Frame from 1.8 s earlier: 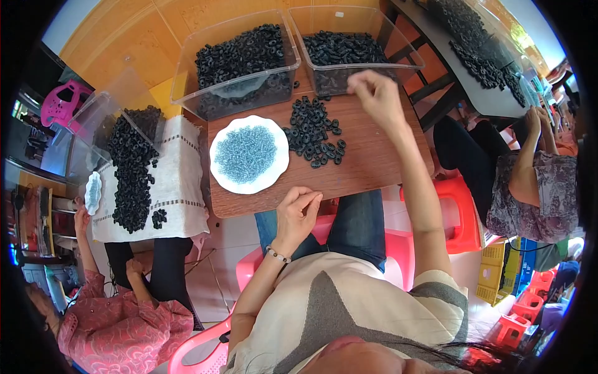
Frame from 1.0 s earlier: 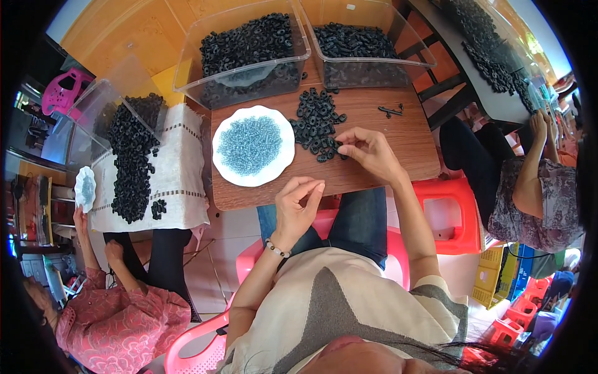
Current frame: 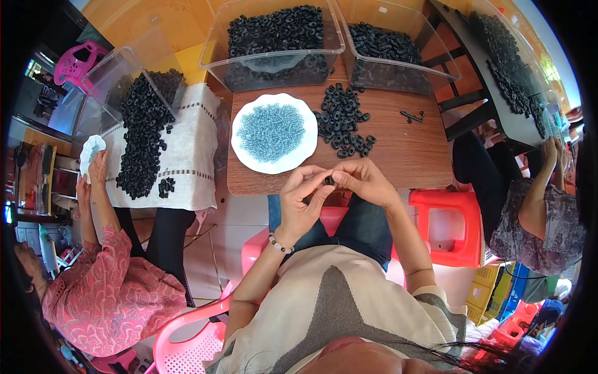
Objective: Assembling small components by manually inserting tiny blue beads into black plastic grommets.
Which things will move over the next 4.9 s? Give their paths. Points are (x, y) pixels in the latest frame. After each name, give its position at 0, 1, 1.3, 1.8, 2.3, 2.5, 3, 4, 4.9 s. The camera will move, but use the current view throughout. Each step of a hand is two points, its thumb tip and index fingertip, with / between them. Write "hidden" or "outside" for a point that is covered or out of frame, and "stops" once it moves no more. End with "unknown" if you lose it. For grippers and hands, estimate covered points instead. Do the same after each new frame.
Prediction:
black plastic grommet: (329, 180) (307, 173) (306, 171) (320, 180) (328, 185) (329, 183) (330, 185) (336, 185) (340, 190)
tiny blue bead: hidden (287, 123) (298, 147) (321, 176) hidden hidden hidden hidden hidden
black plastic ring piece: hidden hidden hidden hidden hidden hidden (357, 124) (344, 184) (343, 190)
left hand: (329, 185)/(328, 169) (311, 179)/(310, 167) (310, 178)/(306, 163) (323, 186)/(317, 170) (333, 192)/(328, 175) (334, 189)/(330, 174) (334, 191)/(331, 176) (339, 191)/(338, 175) (336, 195)/(341, 180)
right hand: (334, 174)/(327, 182) (291, 126)/(288, 122) (305, 146)/(298, 145) (327, 178)/(323, 172) (358, 158)/(354, 152) (379, 134)/(380, 130) (361, 123)/(361, 118) (349, 184)/(344, 179) (349, 192)/(347, 189)

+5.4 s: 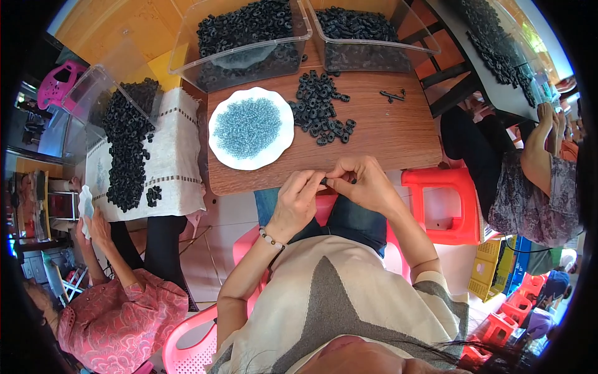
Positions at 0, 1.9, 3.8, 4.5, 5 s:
black plastic grommet: (323, 180) (331, 163) hidden hidden hidden
black plastic ring piece: (326, 180) (334, 161) hidden hidden hidden
black plastic grommet: hidden hidden (301, 164) (291, 167) (288, 164)
left hand: (316, 185)/(323, 173) (331, 184)/(325, 166) (304, 168)/(298, 156) (295, 170)/(292, 161) (292, 168)/(289, 157)
right hand: (330, 180)/(331, 180) (333, 163)/(335, 163) (310, 172)/(306, 160) (264, 141)/(255, 128) (268, 125)/(267, 122)

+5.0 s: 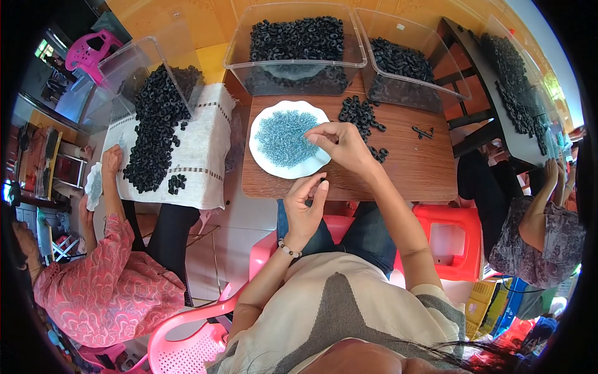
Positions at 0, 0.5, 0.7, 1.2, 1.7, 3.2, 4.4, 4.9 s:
black plastic grommet: (322, 180) (316, 173) (323, 179) (333, 190) (340, 190) (349, 197) (357, 200) (361, 176)
tiny blue bead: (306, 137) (317, 153) (325, 175) hidden hidden hidden hidden hidden
black plastic ring piece: hidden hidden hidden hidden (369, 138) (351, 197) (360, 200) (364, 173)
left hand: (327, 184)/(324, 174) (321, 180)/(314, 162) (327, 184)/(321, 168) (335, 193)/(336, 183) (343, 195)/(343, 184) (342, 200)/(349, 189) (352, 205)/(357, 193) (359, 196)/(354, 178)
right hand: (310, 140)/(309, 136) (322, 154)/(315, 152) (330, 175)/(326, 169) (348, 198)/(341, 180) (373, 137)/(373, 130) (355, 197)/(355, 197) (367, 196)/(346, 197) (364, 174)/(365, 172)

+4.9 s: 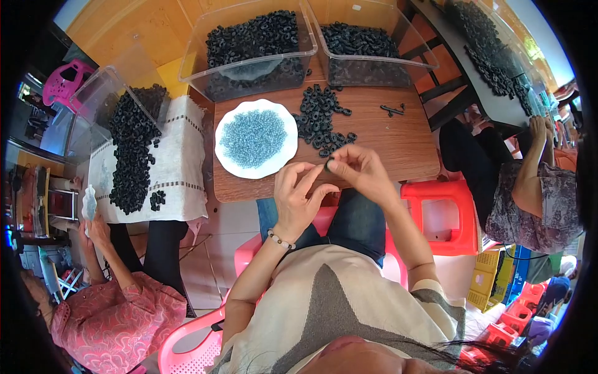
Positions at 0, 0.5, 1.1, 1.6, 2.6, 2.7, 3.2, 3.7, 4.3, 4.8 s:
black plastic grommet: (347, 112) (347, 112) (343, 117) (313, 171) (285, 179) (283, 179) (261, 163) hidden hidden hidden
left hand: (329, 186)/(320, 168) (320, 186)/(318, 181) (319, 187)/(317, 184) (314, 181)/(306, 162) (286, 184)/(285, 175) (286, 185)/(283, 174) (255, 162)/(265, 157) (260, 144)/(261, 139) stops
right hand: (331, 162)/(333, 160) (365, 58)/(364, 56) (347, 123)/(347, 114) (320, 174)/(317, 164) (266, 140)/(279, 135) (265, 138)/(278, 134) (269, 128)/(267, 132) (266, 131)/(264, 133) (268, 132)/(265, 131) (270, 135)/(268, 129)

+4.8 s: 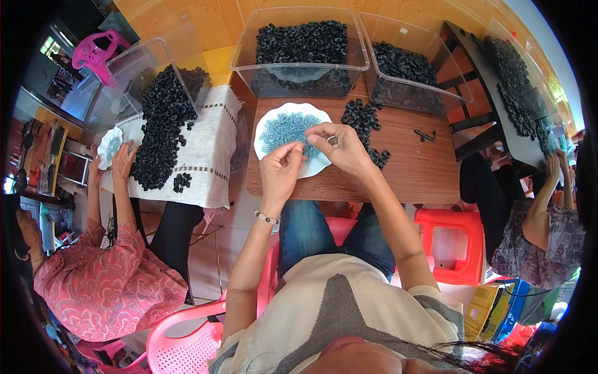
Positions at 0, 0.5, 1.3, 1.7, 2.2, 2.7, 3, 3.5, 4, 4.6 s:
black plastic grommet: hidden (336, 173) (349, 198) (350, 203) (351, 210) (351, 208) (349, 206) (355, 203) stops
tiny blue bead: (306, 137) (344, 169) hidden hidden hidden hidden hidden hidden hidden hidden
black plastic ring piece: hidden hidden hidden hidden hidden hidden (371, 148) (369, 199) (360, 201) (360, 202)
left hand: (299, 146)/(304, 144) (335, 179)/(333, 159) (345, 204)/(349, 190) (352, 219)/(359, 211) (352, 215)/(356, 208) (351, 214)/(354, 207) (350, 212)/(353, 204) (357, 210)/(359, 198) (356, 208)/(358, 193) (352, 206)/(357, 194)
right hand: (312, 139)/(310, 132) (349, 170)/(351, 166) (358, 203)/(356, 190) (361, 219)/(356, 210) (371, 167)/(367, 159) (362, 159)/(361, 154) (375, 151)/(375, 150) (375, 195)/(368, 191) (368, 201)/(366, 194) (368, 204)/(367, 196)

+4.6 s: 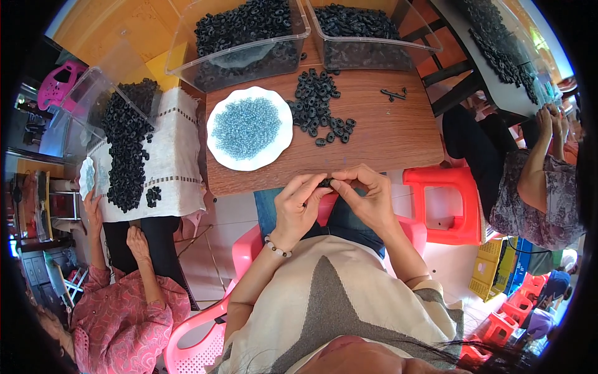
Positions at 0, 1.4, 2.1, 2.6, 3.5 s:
black plastic grommet: (324, 183) (333, 189) (335, 193) (330, 187) hidden
black plastic ring piece: (328, 182) (338, 190) (337, 193) (333, 183) hidden
left hand: (321, 188)/(323, 174) (329, 194)/(331, 180) (332, 200)/(335, 185) (331, 197)/(328, 181) (314, 184)/(313, 178)
right hand: (337, 183)/(335, 174) (343, 190)/(337, 177) (347, 191)/(320, 191) (349, 173)/(326, 184) (343, 65)/(343, 60)

